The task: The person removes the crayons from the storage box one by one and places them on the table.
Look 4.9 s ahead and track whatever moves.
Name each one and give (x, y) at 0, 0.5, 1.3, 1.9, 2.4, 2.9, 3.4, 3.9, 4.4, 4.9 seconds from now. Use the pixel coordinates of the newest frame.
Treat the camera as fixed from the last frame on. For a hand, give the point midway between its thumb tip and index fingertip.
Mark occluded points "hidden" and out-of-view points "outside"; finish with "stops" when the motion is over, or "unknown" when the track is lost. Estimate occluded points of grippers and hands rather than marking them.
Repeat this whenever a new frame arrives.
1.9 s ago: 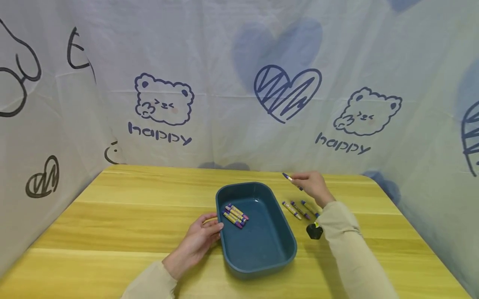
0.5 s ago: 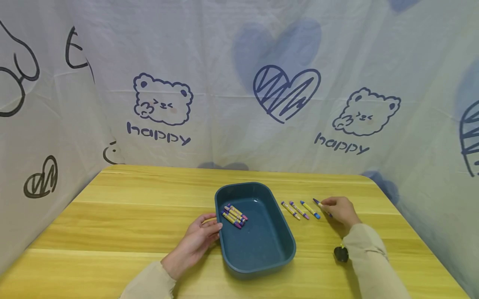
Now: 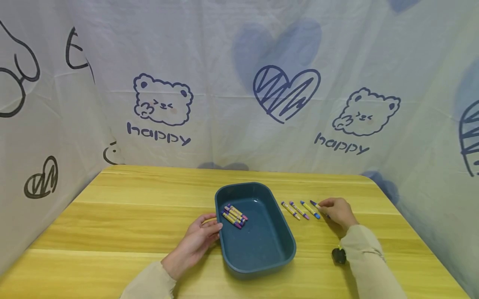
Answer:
right hand: (314, 204) (314, 204) (308, 182) (274, 169) (243, 183) (239, 195) (236, 203) (234, 204) (234, 206) (236, 200)

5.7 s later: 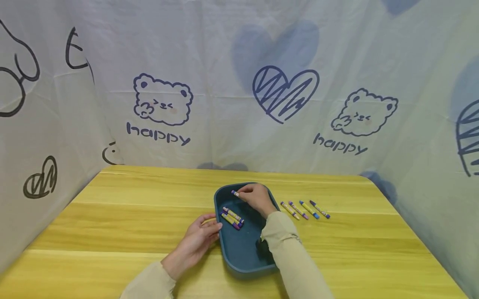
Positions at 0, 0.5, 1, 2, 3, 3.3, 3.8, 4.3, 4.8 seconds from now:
pink crayon in yellow wrapper: (241, 198) (240, 197) (247, 181) (292, 179) (324, 201) (329, 206) (329, 209) stops
right hand: (236, 191) (235, 190) (243, 176) (286, 174) (317, 196) (322, 200) (323, 203) (323, 203) (324, 195)

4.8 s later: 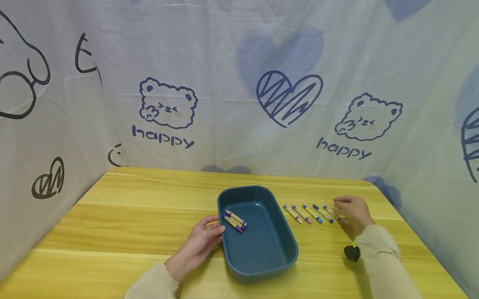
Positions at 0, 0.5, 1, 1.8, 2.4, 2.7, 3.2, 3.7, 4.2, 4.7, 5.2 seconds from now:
white crayon in yellow wrapper: (237, 218) (237, 218) (237, 218) (237, 218) (237, 218) (237, 218) (236, 217) (238, 214) (239, 208) (240, 201) (240, 194)
right hand: (328, 199) (301, 186) (267, 183) (238, 197) (236, 204) (236, 206) (233, 212) (235, 210) (236, 205) (237, 198) (236, 191)

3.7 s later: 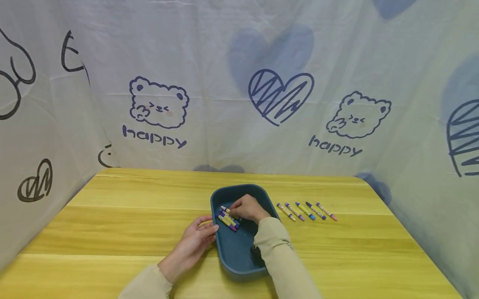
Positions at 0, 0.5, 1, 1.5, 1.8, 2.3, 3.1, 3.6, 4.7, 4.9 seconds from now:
white crayon in yellow wrapper: (231, 213) (232, 207) (233, 200) (233, 193) (240, 182) (259, 162) (275, 185) (287, 203) (306, 229) (307, 231)
right hand: (229, 210) (230, 205) (230, 198) (230, 191) (237, 179) (254, 163) (270, 183) (282, 201) (301, 225) (300, 226)

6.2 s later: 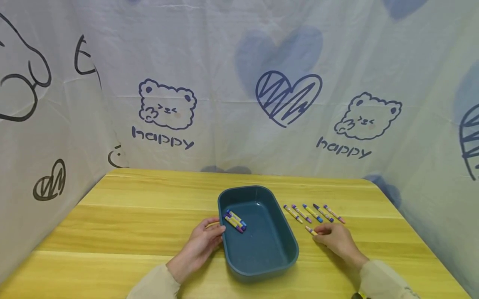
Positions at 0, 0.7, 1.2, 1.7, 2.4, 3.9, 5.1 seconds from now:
light blue crayon in yellow wrapper: (237, 218) (237, 218) (237, 218) (237, 218) (237, 218) (237, 216) (239, 198)
right hand: (309, 231) (309, 222) (296, 206) (264, 193) (243, 193) (234, 211) (235, 194)

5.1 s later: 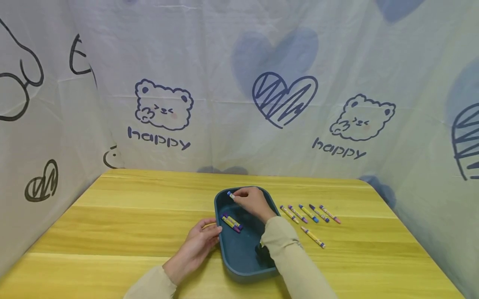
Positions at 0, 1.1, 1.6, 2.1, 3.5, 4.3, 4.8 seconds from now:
light blue crayon in yellow wrapper: (236, 199) (258, 196) (276, 209) (306, 221) (327, 236) stops
right hand: (232, 194) (256, 192) (273, 205) (300, 217) (318, 228) stops

